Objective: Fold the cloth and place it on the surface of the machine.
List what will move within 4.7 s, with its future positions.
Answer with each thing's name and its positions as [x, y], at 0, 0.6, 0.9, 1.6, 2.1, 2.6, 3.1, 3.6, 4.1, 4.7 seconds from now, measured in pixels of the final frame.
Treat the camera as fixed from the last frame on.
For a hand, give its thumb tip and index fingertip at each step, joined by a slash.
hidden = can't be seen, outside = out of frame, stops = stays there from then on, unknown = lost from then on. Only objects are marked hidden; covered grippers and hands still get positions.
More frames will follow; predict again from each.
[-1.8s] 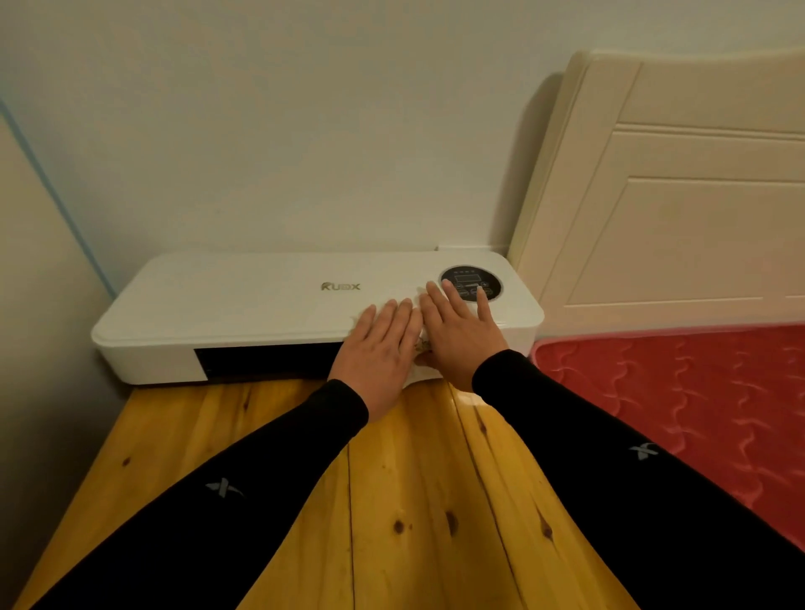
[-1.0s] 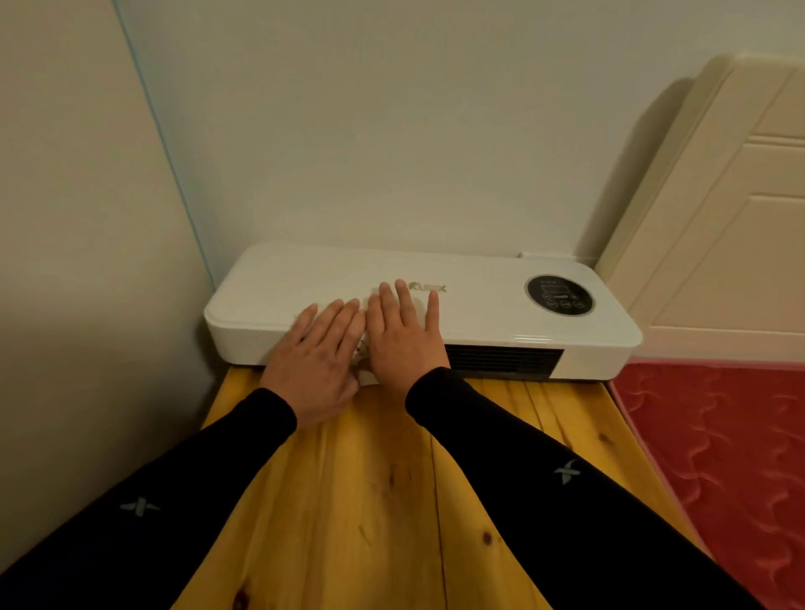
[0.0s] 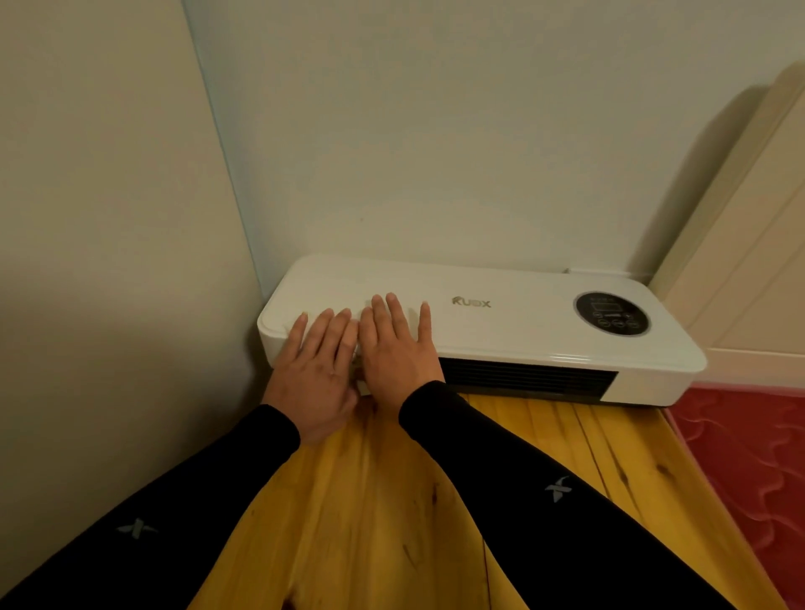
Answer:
small cream cloth with cartoon print: [357, 356] [474, 364] [512, 367] [421, 360] [324, 347] [276, 336] [269, 345] [299, 351] [271, 331] [278, 304]
left hand: [356, 379]/[349, 325] [471, 392]/[467, 328] [503, 386]/[506, 328] [415, 375]/[414, 320] [321, 366]/[312, 322] [281, 363]/[270, 307] [273, 358]/[259, 314] [306, 364]/[276, 331] [262, 324]/[256, 307] [298, 287]/[304, 292]
right hand: [364, 348]/[369, 304] [473, 360]/[481, 313] [506, 364]/[517, 315] [416, 354]/[428, 308] [324, 340]/[331, 300] [277, 334]/[286, 296] [277, 340]/[278, 292] [323, 375]/[306, 332] [280, 365]/[278, 315] [266, 334]/[275, 283]

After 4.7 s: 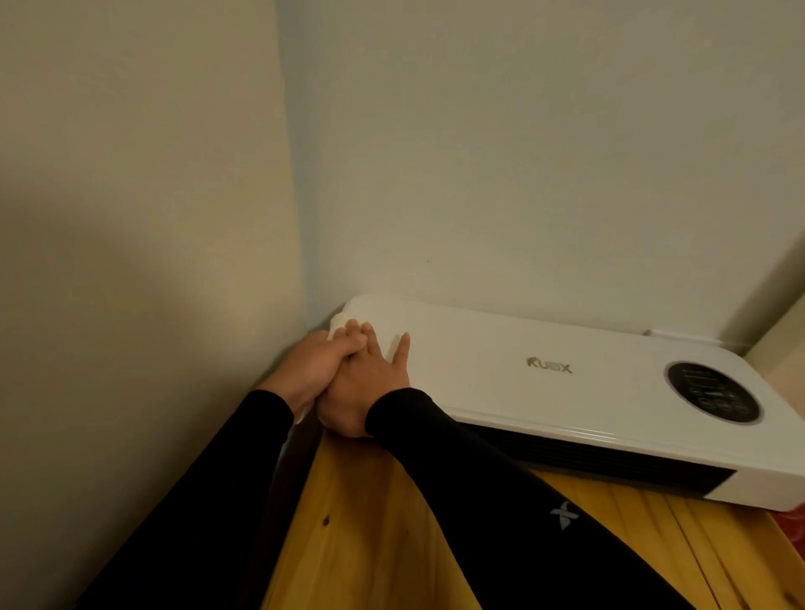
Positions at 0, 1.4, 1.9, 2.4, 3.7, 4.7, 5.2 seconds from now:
small cream cloth with cartoon print: [337, 352] [342, 342] [347, 371] [359, 334] [368, 361] [392, 345] [405, 321]
left hand: [362, 336]/[365, 339] [370, 332]/[364, 337] [372, 353]/[338, 346] [380, 327]/[354, 316] [352, 366]/[362, 339] [387, 349]/[395, 322] [398, 325]/[403, 301]
right hand: [323, 386]/[333, 327] [332, 385]/[344, 323] [334, 421]/[343, 346] [338, 374]/[350, 318] [364, 391]/[390, 342] [393, 358]/[410, 324] [405, 329]/[419, 304]

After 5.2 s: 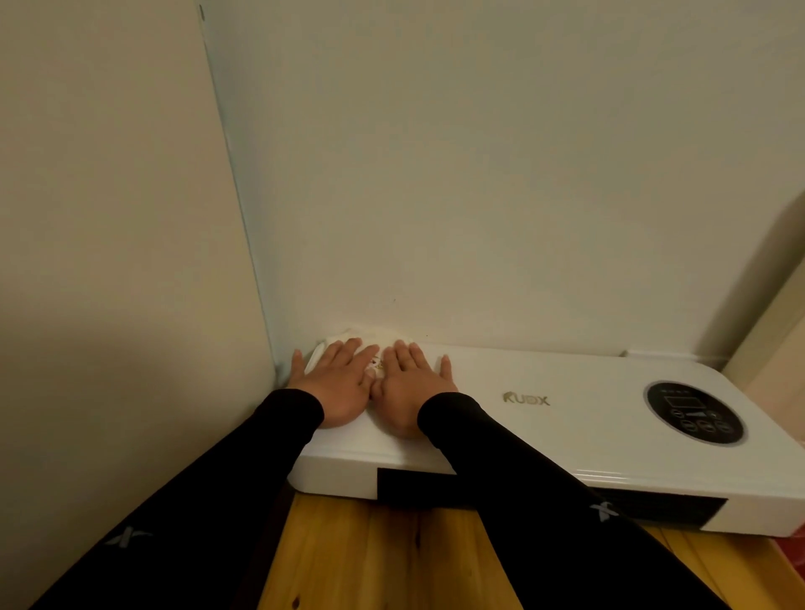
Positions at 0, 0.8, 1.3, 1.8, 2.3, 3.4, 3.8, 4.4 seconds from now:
small cream cloth with cartoon print: [376, 363] [383, 389] [396, 421] [404, 415] [413, 382] [422, 383] [437, 413] [451, 422]
left hand: [369, 369]/[374, 342] [377, 393]/[382, 362] [392, 429]/[392, 391] [399, 420]/[398, 384] [408, 385]/[409, 356] [418, 389]/[417, 358] [432, 418]/[431, 382] [446, 425]/[442, 389]
right hand: [376, 374]/[390, 344] [384, 404]/[401, 365] [402, 447]/[414, 394] [407, 439]/[420, 388] [416, 394]/[427, 360] [428, 397]/[437, 362] [447, 429]/[454, 387] [459, 438]/[464, 394]

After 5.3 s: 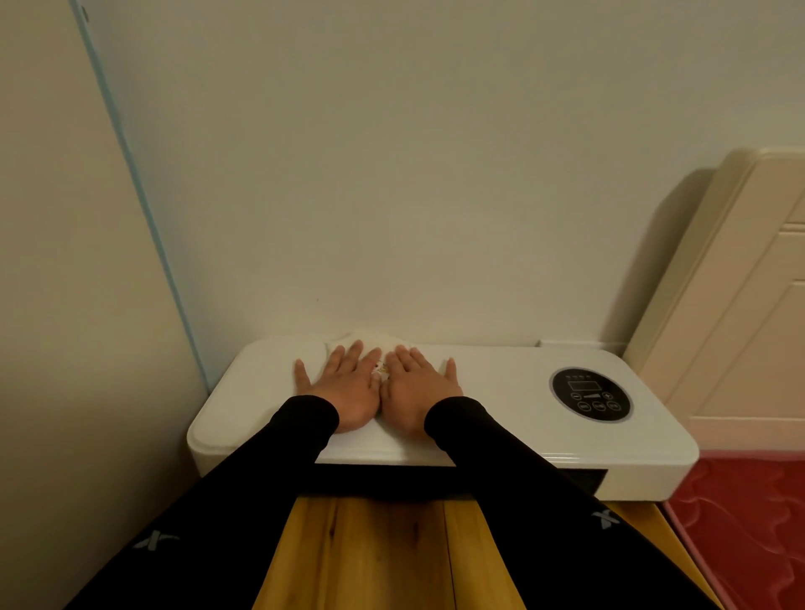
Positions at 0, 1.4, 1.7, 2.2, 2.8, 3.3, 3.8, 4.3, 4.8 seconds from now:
small cream cloth with cartoon print: [380, 369] [386, 420] [401, 435] [413, 413] [421, 374] [424, 368] [431, 393] [445, 423] [450, 420]
left hand: [374, 372]/[375, 345] [378, 425]/[380, 388] [395, 440]/[398, 400] [408, 418]/[408, 382] [415, 380]/[416, 352] [417, 375]/[417, 347] [425, 399]/[422, 366] [441, 432]/[433, 392] [447, 424]/[438, 387]
right hand: [382, 378]/[392, 348] [395, 441]/[400, 394] [409, 460]/[412, 405] [415, 429]/[425, 388] [422, 388]/[432, 356] [424, 385]/[435, 352] [436, 408]/[445, 372] [453, 442]/[459, 399] [458, 431]/[461, 393]

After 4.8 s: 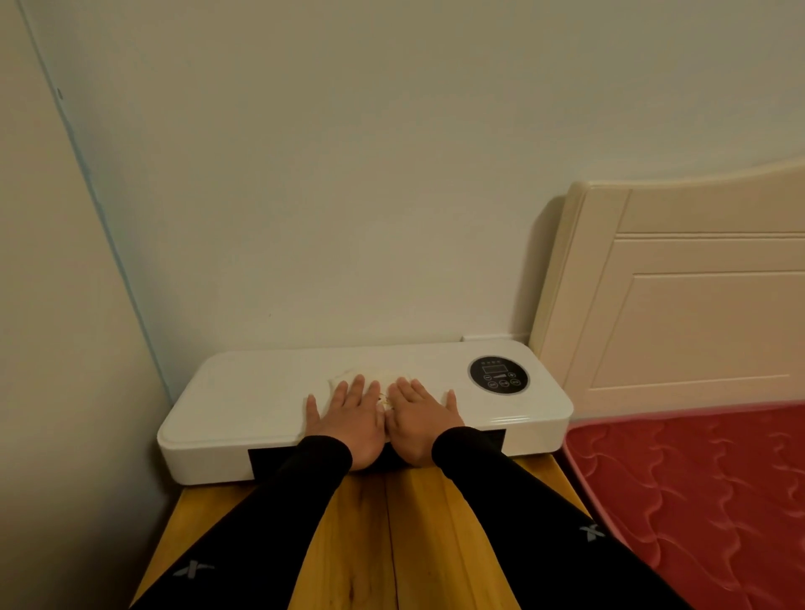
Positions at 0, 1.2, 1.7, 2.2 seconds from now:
small cream cloth with cartoon print: [384, 402] [385, 378] stops
left hand: [380, 404]/[374, 378] [381, 379]/[378, 357] [315, 381]/[309, 356] [317, 384]/[312, 363]
right hand: [388, 409]/[393, 381] [390, 384]/[395, 361] [449, 379]/[457, 360] [450, 379]/[457, 362]

